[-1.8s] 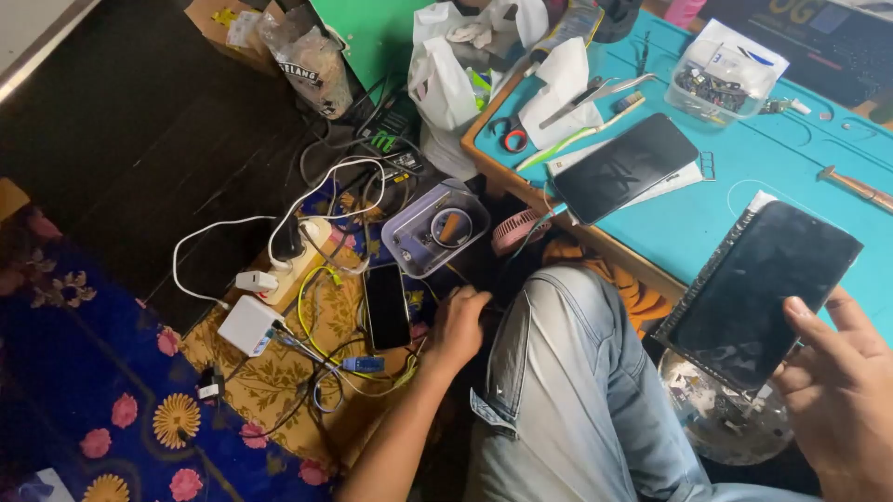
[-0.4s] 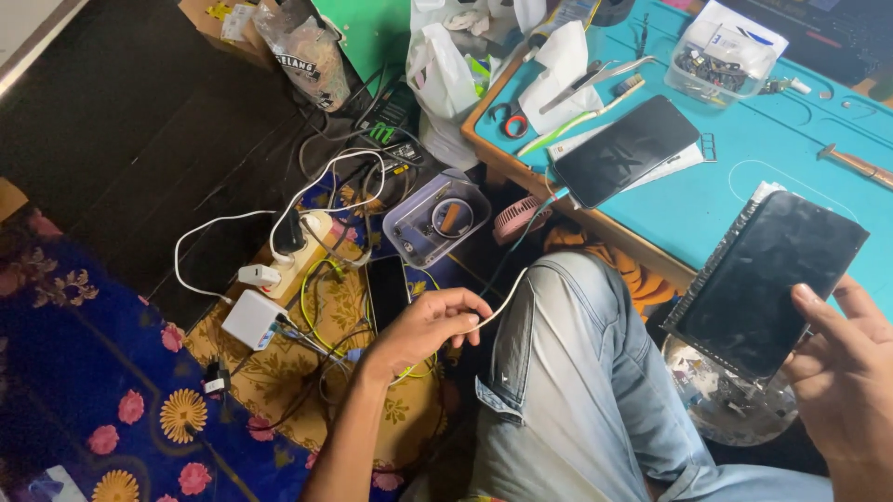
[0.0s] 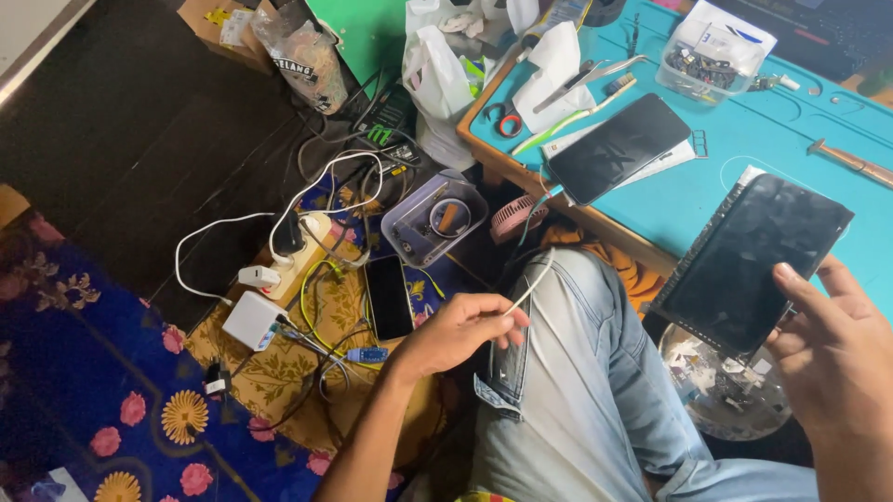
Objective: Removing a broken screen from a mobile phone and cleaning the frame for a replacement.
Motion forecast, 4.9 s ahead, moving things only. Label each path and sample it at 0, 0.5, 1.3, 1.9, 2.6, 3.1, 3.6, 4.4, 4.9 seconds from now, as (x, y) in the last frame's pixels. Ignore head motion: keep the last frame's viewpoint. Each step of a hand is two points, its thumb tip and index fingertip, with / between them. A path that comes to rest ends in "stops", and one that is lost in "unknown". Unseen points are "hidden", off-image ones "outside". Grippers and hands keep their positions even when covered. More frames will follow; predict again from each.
black phone with loose screen and patterned edge: (751, 265) (782, 262) outside (862, 256) (881, 249) (888, 239) (865, 234) (742, 194) (726, 201)
white charging cable: (500, 318) (549, 315) (704, 289) (626, 338) (649, 335) (632, 333) (614, 327) (532, 317) (538, 307)
left hand: (511, 320)/(526, 327) (563, 315)/(566, 339) (705, 295)/(713, 307) (791, 309)/(793, 324) (812, 295)/(797, 320) (790, 295)/(772, 327) (763, 291)/(747, 319) (493, 306)/(509, 283) (488, 261)/(493, 258)
right hand: (782, 272)/(783, 247) (811, 274)/(812, 250) outside outside outside outside outside (769, 187)/(783, 178) (754, 193)/(772, 185)

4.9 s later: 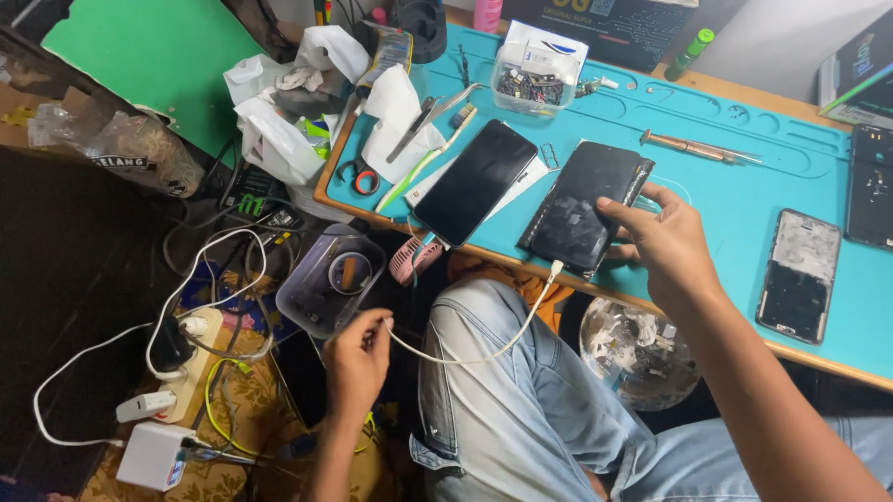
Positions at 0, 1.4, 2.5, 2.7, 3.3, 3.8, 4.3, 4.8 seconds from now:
left hand: (387, 322)/(392, 316) (592, 264)/(581, 194) (361, 318)/(361, 321) (336, 317)/(353, 334) (355, 290)/(354, 289) (318, 322)/(320, 315) (448, 295)/(449, 286) (506, 208)/(491, 147)
right hand: (601, 201)/(616, 186) (660, 248)/(675, 205) (653, 265)/(648, 254) (649, 263)/(642, 253) (647, 261)/(638, 253) (647, 261)/(641, 256) (657, 275)/(644, 265) (680, 252)/(670, 239)

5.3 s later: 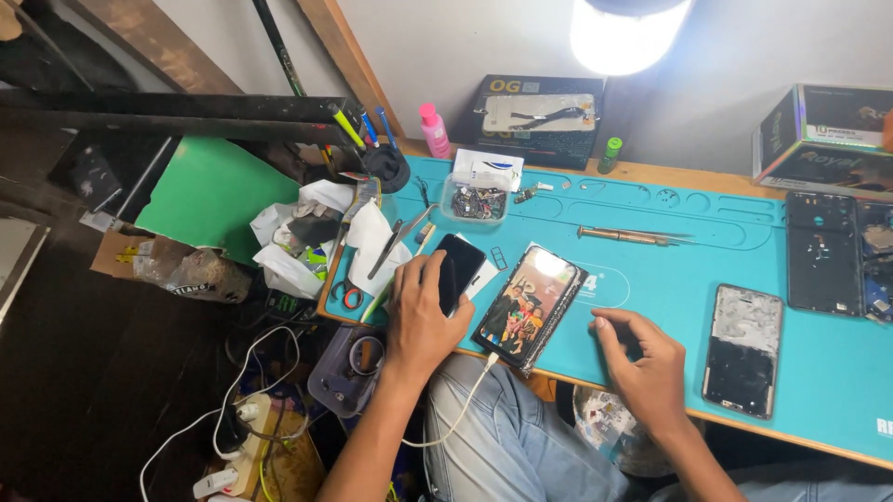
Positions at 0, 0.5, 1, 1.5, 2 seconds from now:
left hand: (461, 295)/(443, 253) (453, 312)/(425, 270) (468, 324)/(441, 286) (461, 315)/(427, 275) (450, 325)/(420, 285)

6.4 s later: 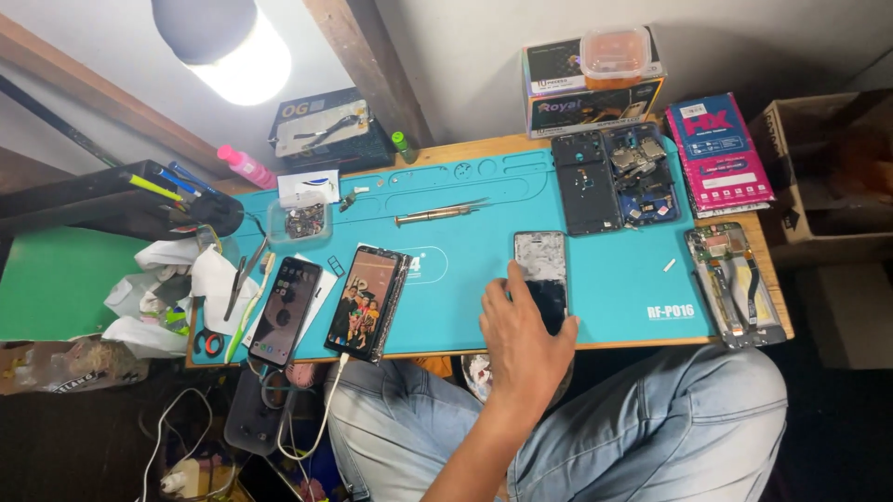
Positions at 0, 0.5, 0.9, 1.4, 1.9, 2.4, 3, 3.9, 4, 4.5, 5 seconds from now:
black and silver phone frame: (541, 279) (540, 283) (525, 319) (511, 302) (530, 334) (536, 317) (535, 323) (550, 290) (548, 288) (569, 286) (572, 284)
left hand: (568, 317)/(512, 265) (554, 323)/(512, 264) (528, 363)/(502, 287) (474, 329)/(471, 326) (479, 299)/(493, 316) (478, 309)/(491, 305) (486, 325)/(498, 316) (479, 344)/(487, 335) (478, 343)/(487, 336) (463, 339)/(473, 333) (233, 317)/(229, 306)

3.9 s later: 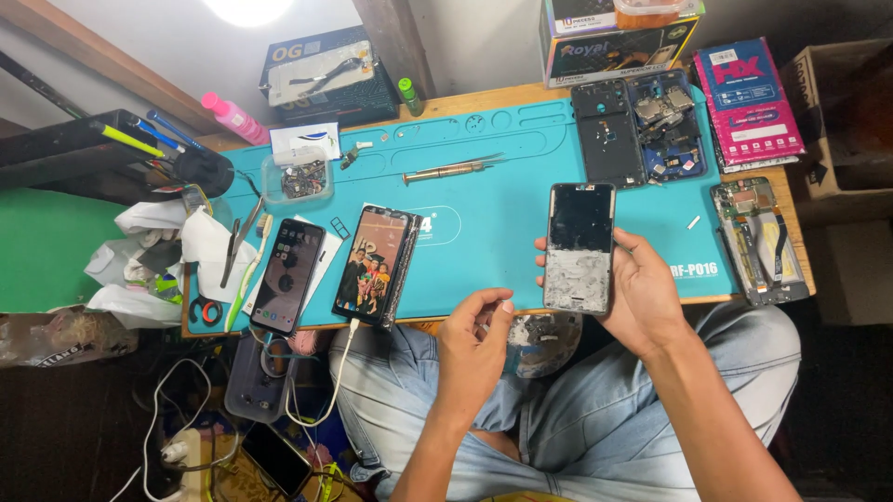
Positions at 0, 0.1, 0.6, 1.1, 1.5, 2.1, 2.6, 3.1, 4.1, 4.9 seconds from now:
black and silver phone frame: (579, 248) (576, 246) (592, 245) (596, 243) (594, 244) (590, 272) (615, 268) (572, 280) (578, 291) (621, 279)
green and white toothbrush: (248, 272) (248, 272) (248, 272) (248, 267) (242, 271) (545, 276) (557, 305) (534, 288) (536, 295) (561, 370)
left hand: (503, 305)/(509, 296) (502, 304)/(510, 297) (488, 300)/(497, 294) (235, 281)/(230, 270) (226, 294)/(225, 291) (532, 305)/(544, 273) (548, 329)/(560, 297) (534, 322)/(543, 289) (521, 332)/(529, 294) (530, 395)/(549, 359)
right hand: (614, 223)/(559, 221) (611, 221)/(558, 218) (624, 233)/(571, 214) (621, 231)/(577, 202) (624, 232)/(575, 209) (632, 249)/(571, 229) (662, 249)/(597, 224) (616, 255)/(553, 245) (624, 273)/(568, 251) (671, 275)/(615, 228)

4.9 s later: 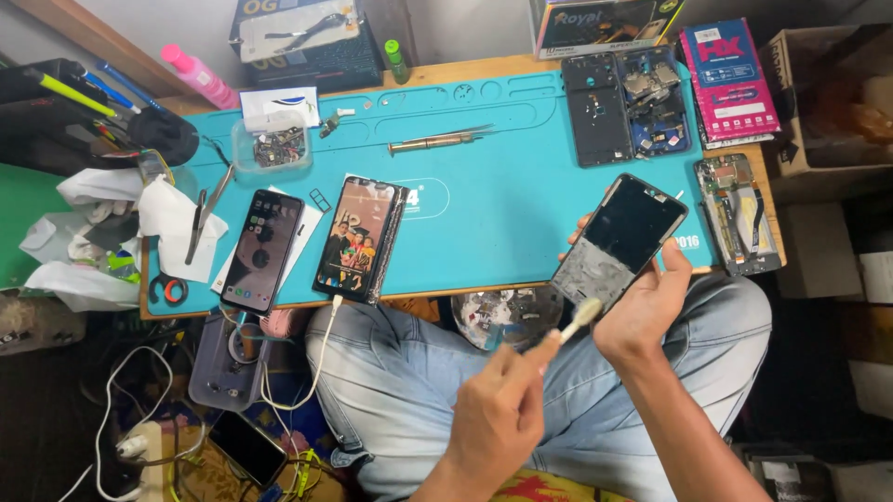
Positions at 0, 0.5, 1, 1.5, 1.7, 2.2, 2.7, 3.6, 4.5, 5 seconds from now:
black and silver phone frame: (618, 247) (623, 247) (622, 257) (627, 248) (623, 250) (617, 238) (623, 235) (583, 235) (558, 261) (563, 262)
green and white toothbrush: (554, 342) (548, 342) (528, 332) (526, 325) (524, 327) (529, 315) (540, 305) (515, 293) (554, 249) (562, 262)
left hand: (526, 366)/(546, 328) (524, 370)/(543, 334) (518, 356)/(534, 319) (514, 349)/(529, 312) (512, 352)/(527, 315) (507, 340)/(523, 302) (512, 324)/(530, 288) (499, 316)/(511, 279) (535, 279)/(548, 238) (538, 286)/(549, 245)
right hand: (670, 241)/(612, 197) (668, 244)/(608, 206) (663, 248)/(607, 214) (671, 246)/(617, 201) (666, 246)/(610, 199) (665, 235)/(607, 201) (676, 222)/(613, 190) (628, 214)/(566, 199) (595, 229)/(547, 226) (600, 230)/(551, 228)

